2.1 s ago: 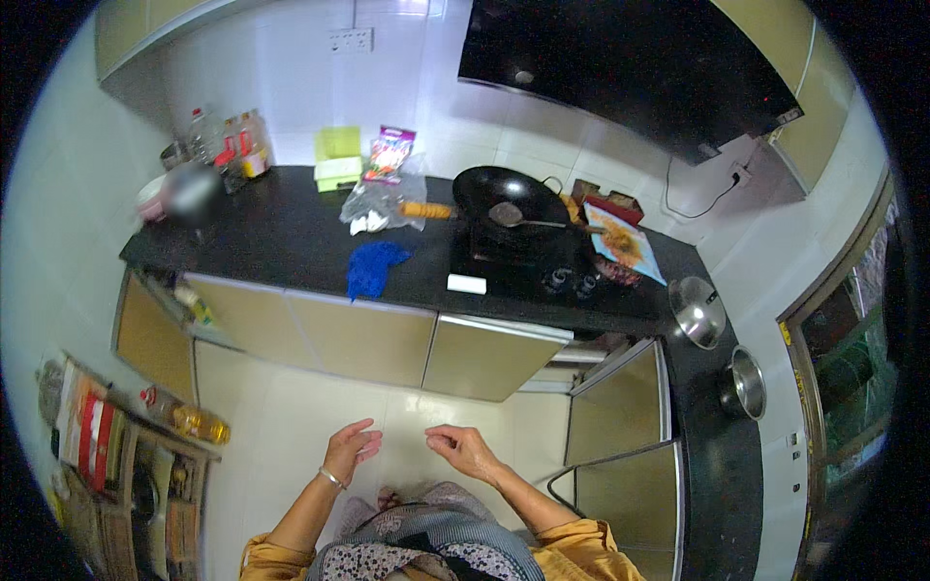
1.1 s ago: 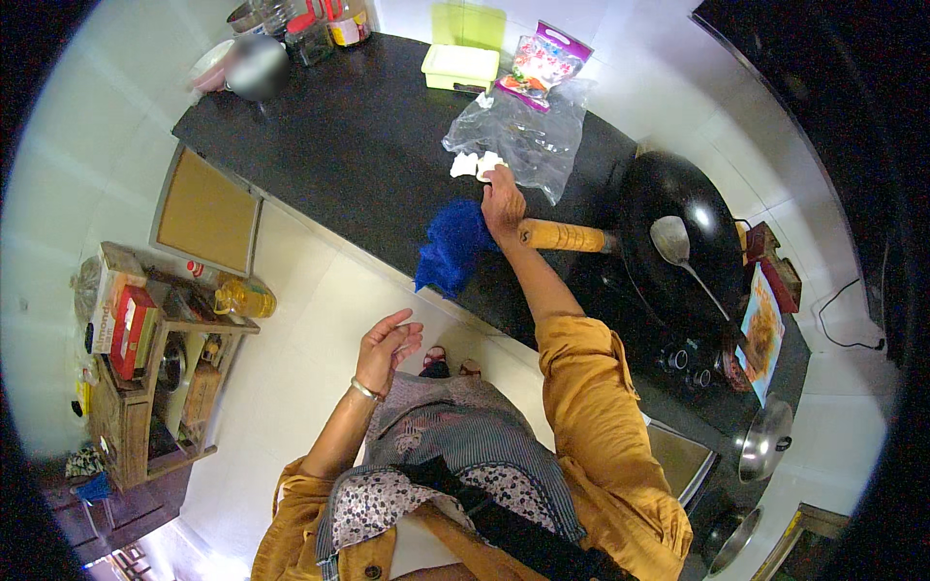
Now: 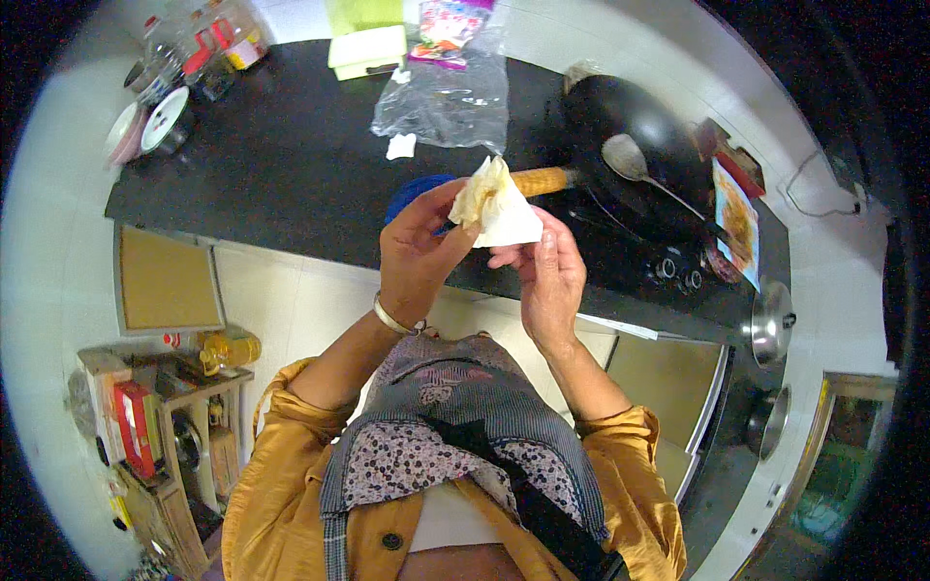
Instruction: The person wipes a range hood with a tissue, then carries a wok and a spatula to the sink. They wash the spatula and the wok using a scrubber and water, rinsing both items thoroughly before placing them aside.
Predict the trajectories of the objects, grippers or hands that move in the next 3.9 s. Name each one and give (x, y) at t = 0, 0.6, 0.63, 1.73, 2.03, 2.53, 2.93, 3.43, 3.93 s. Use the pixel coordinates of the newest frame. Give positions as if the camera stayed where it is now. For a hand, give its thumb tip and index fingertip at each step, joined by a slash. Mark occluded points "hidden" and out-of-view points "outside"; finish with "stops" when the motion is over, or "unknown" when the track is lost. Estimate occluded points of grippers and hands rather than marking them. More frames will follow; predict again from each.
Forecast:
crumpled white tissue: (496, 205) (770, 162) (796, 164) hidden hidden hidden hidden hidden hidden
left hand: (473, 228)/(469, 186) (565, 213)/(592, 177) (567, 207)/(593, 173) (665, 211)/(661, 184) (658, 218)/(658, 192) (640, 241)/(648, 211) (576, 264)/(580, 229) (471, 293)/(469, 257) (438, 300)/(430, 264)
right hand: (544, 234)/(534, 209) (777, 179)/(781, 172) (796, 174)/(800, 170) unknown

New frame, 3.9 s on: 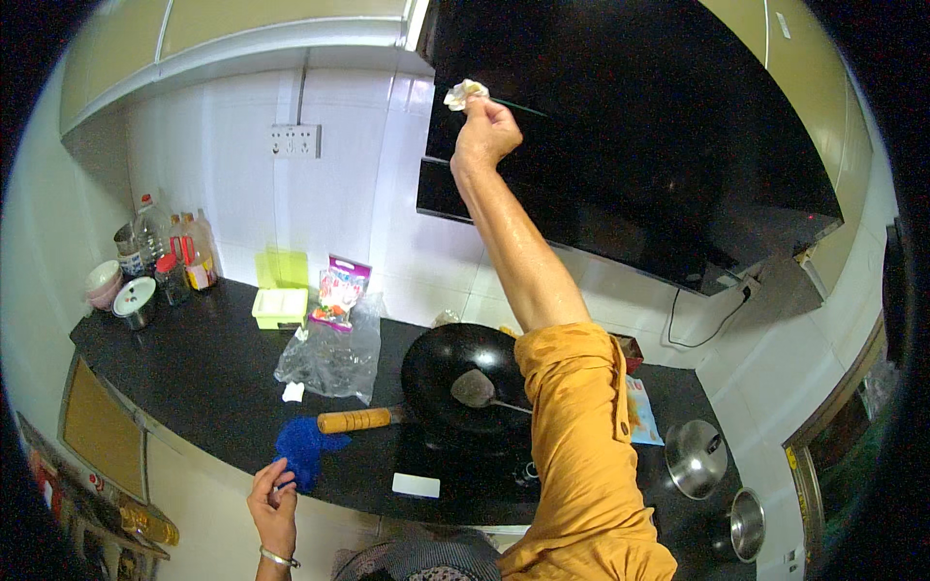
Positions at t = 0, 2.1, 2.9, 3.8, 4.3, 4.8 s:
crumpled white tissue: (465, 94) (527, 251) (648, 292) (583, 260) (496, 234) (434, 216)
left hand: (291, 489)/(286, 463) (350, 494)/(345, 471) (406, 489)/(403, 467) (394, 497)/(390, 474) (328, 517)/(321, 493) (290, 518)/(283, 495)
right hand: (474, 98)/(473, 103) (528, 256)/(531, 247) (645, 293)/(649, 296) (578, 260)/(586, 262) (491, 236)/(500, 235) (429, 220)/(439, 220)

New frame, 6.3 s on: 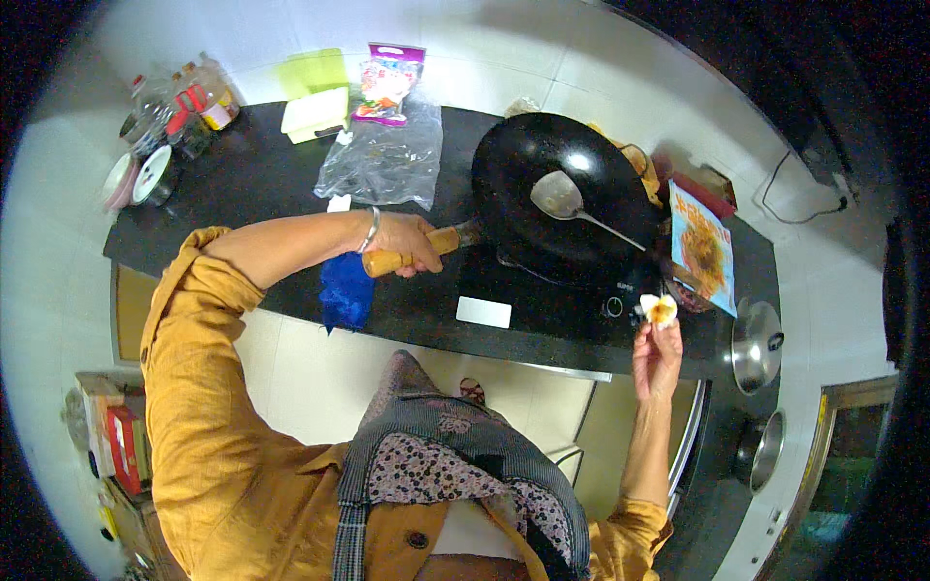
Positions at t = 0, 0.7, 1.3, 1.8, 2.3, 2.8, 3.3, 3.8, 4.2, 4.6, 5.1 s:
crumpled white tissue: (658, 309) (605, 329) (365, 357) (253, 425) (205, 480) (174, 517) (170, 515) (162, 567) outside outside outside
black wok with wooden handle: (559, 195) (437, 224) (227, 460) (267, 542) (318, 578) outside outside outside outside outside outside
metal spatula with wooden handle: (607, 228) (494, 192) (209, 389) (233, 508) (292, 567) (281, 579) (217, 577) outside outside outside outside
left hand: (441, 270)/(433, 262) (405, 438)/(391, 425) (360, 545)/(354, 546) (354, 542)/(355, 545) (346, 546)/(350, 547) (311, 568)/(317, 569) outside outside outside outside outside
right hand: (661, 323)/(664, 308) (615, 335)/(610, 316) (377, 356)/(366, 347) (256, 421)/(248, 420) (204, 475)/(203, 478) (173, 513)/(172, 515) (170, 513)/(169, 513) (162, 566)/(161, 566) outside outside outside

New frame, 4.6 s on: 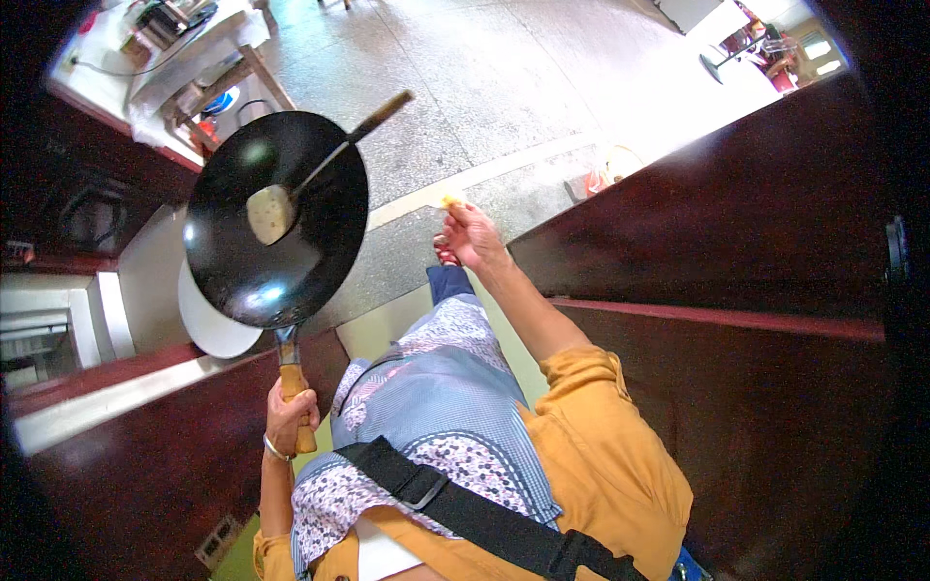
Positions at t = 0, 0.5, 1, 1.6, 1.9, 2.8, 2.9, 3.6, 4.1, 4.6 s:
crumpled white tissue: (452, 202) (554, 118) hidden hidden hidden hidden hidden hidden hidden hidden
black wok with wooden handle: (276, 219) (301, 123) (336, 95) (315, 195) (334, 254) (324, 240) (359, 221) (398, 207) (438, 177) (480, 110)
metal spatula with wooden handle: (323, 167) (319, 108) (359, 86) (367, 158) (391, 207) (376, 198) (402, 180) (371, 150) (376, 143) (431, 126)
left hand: (313, 391)/(304, 388) (332, 270)/(324, 272) (354, 240)/(344, 243) (347, 368)/(338, 360) (365, 423)/(356, 415) (404, 411)/(391, 406) (444, 388)/(430, 379) (579, 260)/(568, 273) (613, 216)/(602, 231) (618, 221)/(605, 232)
right hand: (454, 206)/(453, 202) (551, 120)/(558, 118) (515, 119)/(520, 117) unknown

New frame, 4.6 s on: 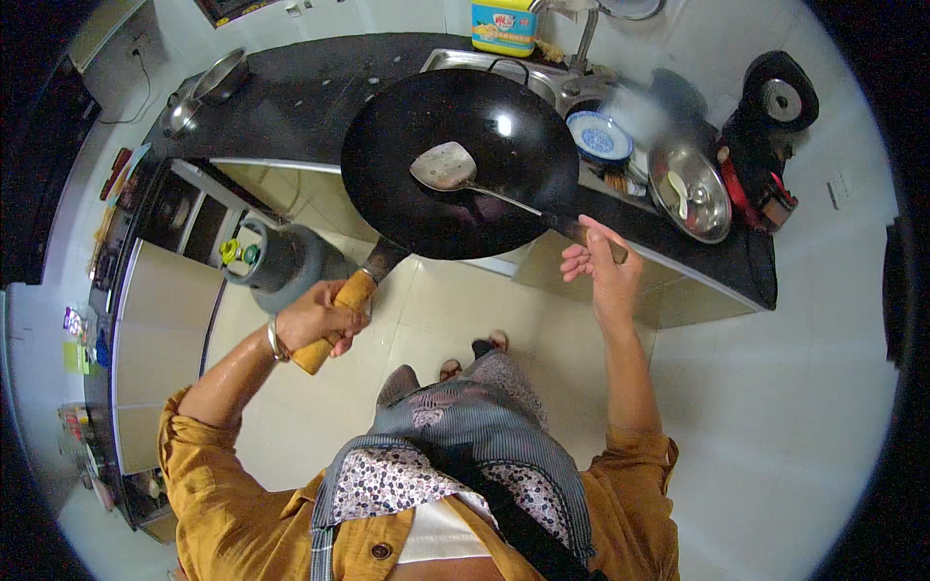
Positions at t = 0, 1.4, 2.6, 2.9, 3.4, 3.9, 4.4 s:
black wok with wooden handle: (459, 164) (473, 109) (471, 112) (471, 112) (471, 112) (473, 116) (466, 100)
metal spatula with wooden handle: (513, 202) (502, 166) (506, 175) (506, 175) (506, 175) (518, 158) (526, 144)
left hand: (363, 325)/(361, 315) (371, 125)/(369, 127) (386, 109)/(397, 105) (431, 43)/(439, 40) (453, 78)/(452, 75) (368, 112)/(391, 104) (401, 73)/(417, 72)
right hand: (593, 231)/(581, 220) (530, 177)/(529, 179) (599, 121)/(608, 111) (589, 113)/(598, 106) (513, 187)/(521, 185) (462, 209)/(462, 197) (468, 188)/(480, 197)

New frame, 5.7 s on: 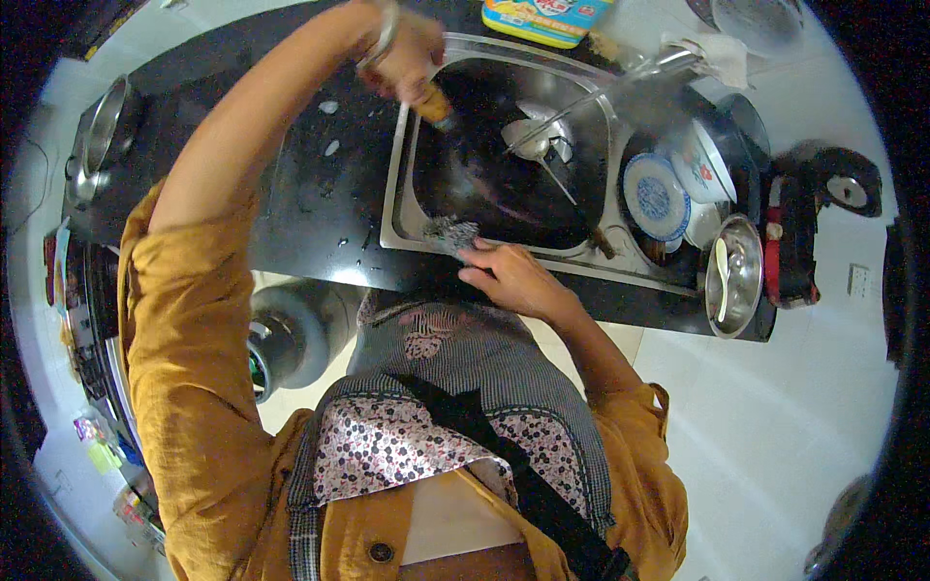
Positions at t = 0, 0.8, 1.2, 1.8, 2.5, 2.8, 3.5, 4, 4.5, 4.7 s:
black wok with wooden handle: (509, 163) (478, 159) stops
metal spatula with wooden handle: (558, 182) (533, 185) (533, 185) (533, 185) (533, 185) (533, 185) (533, 185) (533, 185) (511, 180) (469, 186)
steel wool scrubber: (452, 234) (574, 141) (542, 144) (519, 127) (554, 44) outside outside (557, 70) (520, 117) (485, 154)
left hand: (401, 108)/(418, 79) (438, 184)/(458, 128) (535, 136)/(539, 119) (512, 113)/(519, 99) outside outside outside (500, 1)/(488, 1) (525, 240)/(522, 220) (456, 233)/(452, 205)
right hand: (468, 270)/(465, 250) (585, 152)/(588, 149) (595, 139)/(589, 129) (559, 112)/(543, 105) (583, 33)/(564, 28) outside outside (579, 65)/(566, 60) (517, 124)/(522, 113) (489, 165)/(485, 149)

